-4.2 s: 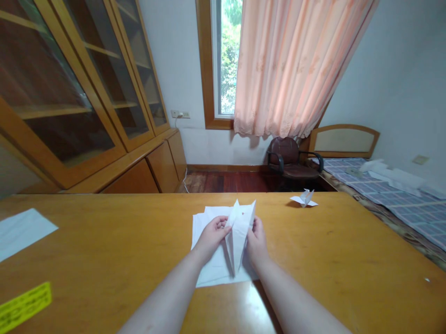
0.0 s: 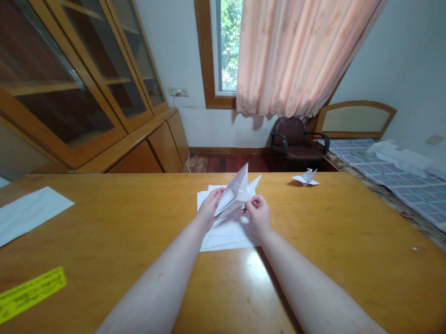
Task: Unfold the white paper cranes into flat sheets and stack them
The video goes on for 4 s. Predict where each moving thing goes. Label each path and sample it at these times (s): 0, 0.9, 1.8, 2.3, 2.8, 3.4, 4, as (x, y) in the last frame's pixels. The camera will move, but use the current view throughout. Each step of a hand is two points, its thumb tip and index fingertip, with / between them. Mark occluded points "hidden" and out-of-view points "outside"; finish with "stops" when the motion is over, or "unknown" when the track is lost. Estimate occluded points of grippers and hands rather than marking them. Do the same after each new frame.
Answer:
white paper crane: (236, 195) (241, 195) (238, 195) (240, 195) (239, 197) (234, 197) (219, 195)
left hand: (220, 191)/(225, 189) (234, 210)/(239, 198) (229, 202)/(229, 194) (229, 205)/(233, 202) (228, 204)/(231, 202) (207, 191)/(208, 190) (206, 186)/(206, 177)
right hand: (244, 200)/(250, 204) (239, 206)/(241, 207) (245, 200)/(248, 199) (243, 201)/(251, 192) (250, 199)/(252, 191) (264, 197)/(259, 190) (238, 208)/(234, 203)

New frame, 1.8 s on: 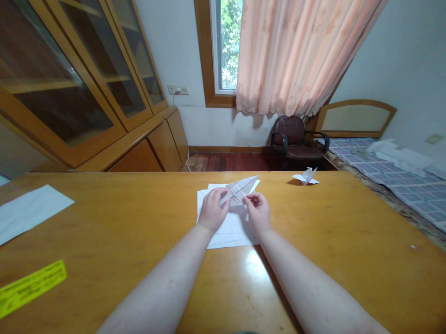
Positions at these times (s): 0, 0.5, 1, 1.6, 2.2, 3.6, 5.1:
white paper crane: (238, 193) (239, 194) (239, 195) (234, 195) (219, 194) (232, 207) (224, 190)
left hand: (228, 200)/(229, 193) (229, 204)/(232, 201) (228, 203)/(230, 200) (207, 190)/(208, 188) (206, 184)/(206, 175) (236, 214)/(236, 193) (229, 206)/(220, 192)
right hand: (245, 198)/(248, 198) (242, 199)/(251, 191) (249, 197)/(252, 190) (264, 195)/(259, 188) (237, 207)/(234, 202) (245, 199)/(247, 207) unknown

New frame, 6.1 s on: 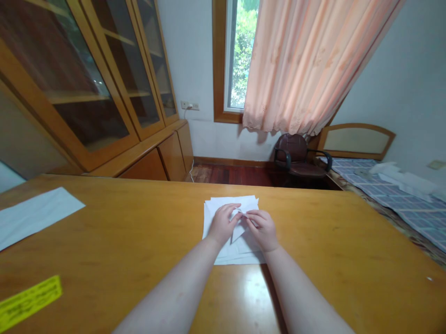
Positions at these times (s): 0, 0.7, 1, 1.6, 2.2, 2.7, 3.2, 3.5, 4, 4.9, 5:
white paper crane: (241, 219) (243, 217) (242, 217) (247, 223) (248, 215) (249, 205) (250, 207) (247, 205) (247, 206) (248, 210) (248, 210)
left hand: (241, 214)/(241, 206) (237, 212)/(233, 213) (235, 213)/(234, 211) (236, 210)/(236, 213) (243, 218)/(239, 203) (240, 210)/(236, 205) (243, 215)/(241, 212) (242, 214)/(240, 210) (241, 214)/(235, 210) (237, 215)/(239, 205) (238, 215)/(241, 205)
right hand: (246, 219)/(243, 218) (243, 219)/(240, 220) (244, 218)/(240, 219) (244, 216)/(243, 219) (248, 212)/(247, 215) (248, 211)/(250, 210) (243, 217)/(245, 211) (247, 214)/(246, 214) (245, 216)/(249, 209) (246, 215)/(248, 220) (246, 214)/(248, 220)

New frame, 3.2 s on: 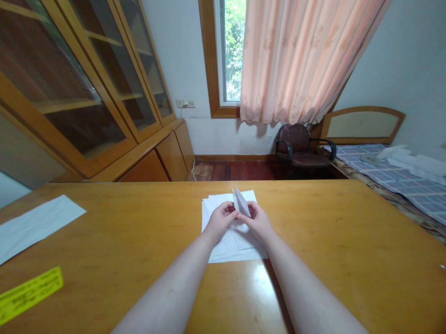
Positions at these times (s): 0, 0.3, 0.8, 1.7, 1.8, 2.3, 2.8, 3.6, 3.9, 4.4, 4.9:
white paper crane: (241, 204) (238, 202) (239, 203) (240, 207) (240, 207) (242, 204) (245, 206) (238, 216) (232, 213) (236, 208) (237, 205)
left hand: (239, 212)/(237, 209) (238, 210)/(237, 207) (238, 211)/(232, 207) (233, 211)/(236, 202) (234, 212)/(237, 202) (233, 210)/(234, 210) (243, 219)/(243, 215) (235, 212)/(241, 211) (228, 205)/(232, 201) (240, 219)/(237, 205) (238, 216)/(222, 191)
right hand: (239, 214)/(241, 208) (243, 211)/(242, 211) (241, 212)/(245, 206) (242, 211)/(245, 216) (242, 211)/(245, 216) (249, 207)/(251, 213) (247, 207)/(247, 208) (245, 210)/(245, 208) (247, 210)/(240, 217) (241, 213)/(242, 211) (242, 210)/(246, 209)

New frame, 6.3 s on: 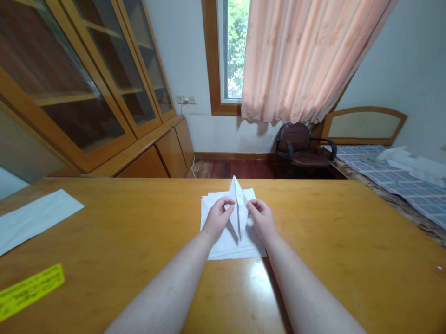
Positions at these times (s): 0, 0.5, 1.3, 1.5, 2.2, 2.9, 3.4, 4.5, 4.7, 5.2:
left hand: (233, 208)/(234, 204) (236, 208)/(233, 202) (236, 206)/(234, 196) (234, 206)/(230, 193) (239, 214)/(234, 199) stops
right hand: (247, 204)/(247, 206) (245, 206)/(244, 207) (242, 208)/(242, 203) (244, 206)/(246, 202) (242, 209)/(244, 201) (244, 207)/(242, 204) (244, 207)/(243, 205) (240, 213)/(240, 201) stops

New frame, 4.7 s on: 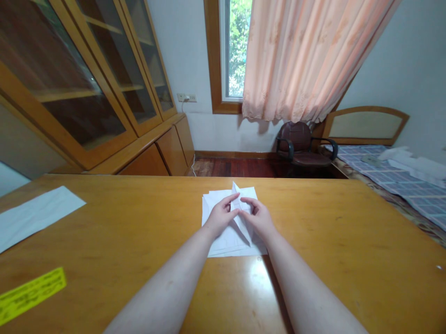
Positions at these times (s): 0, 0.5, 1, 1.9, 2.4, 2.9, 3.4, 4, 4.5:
white paper crane: (239, 211) (238, 210) (236, 209) (236, 207) (239, 205) (240, 198) (241, 200) (240, 204) (258, 192)
left hand: (239, 210)/(239, 194) (239, 209)/(237, 195) (235, 204)/(233, 194) (238, 209)/(229, 207) (232, 207)/(232, 208) (224, 200)/(224, 198) (228, 200)/(227, 192) (221, 200)/(221, 195) (222, 196)/(223, 189)
right hand: (241, 211)/(241, 200) (243, 210)/(240, 201) (247, 203)/(246, 198) (245, 207)/(243, 209) (249, 204)/(248, 207) (259, 198)/(256, 199) (253, 201)/(257, 195) (261, 201)/(261, 198) (254, 201)/(253, 201)

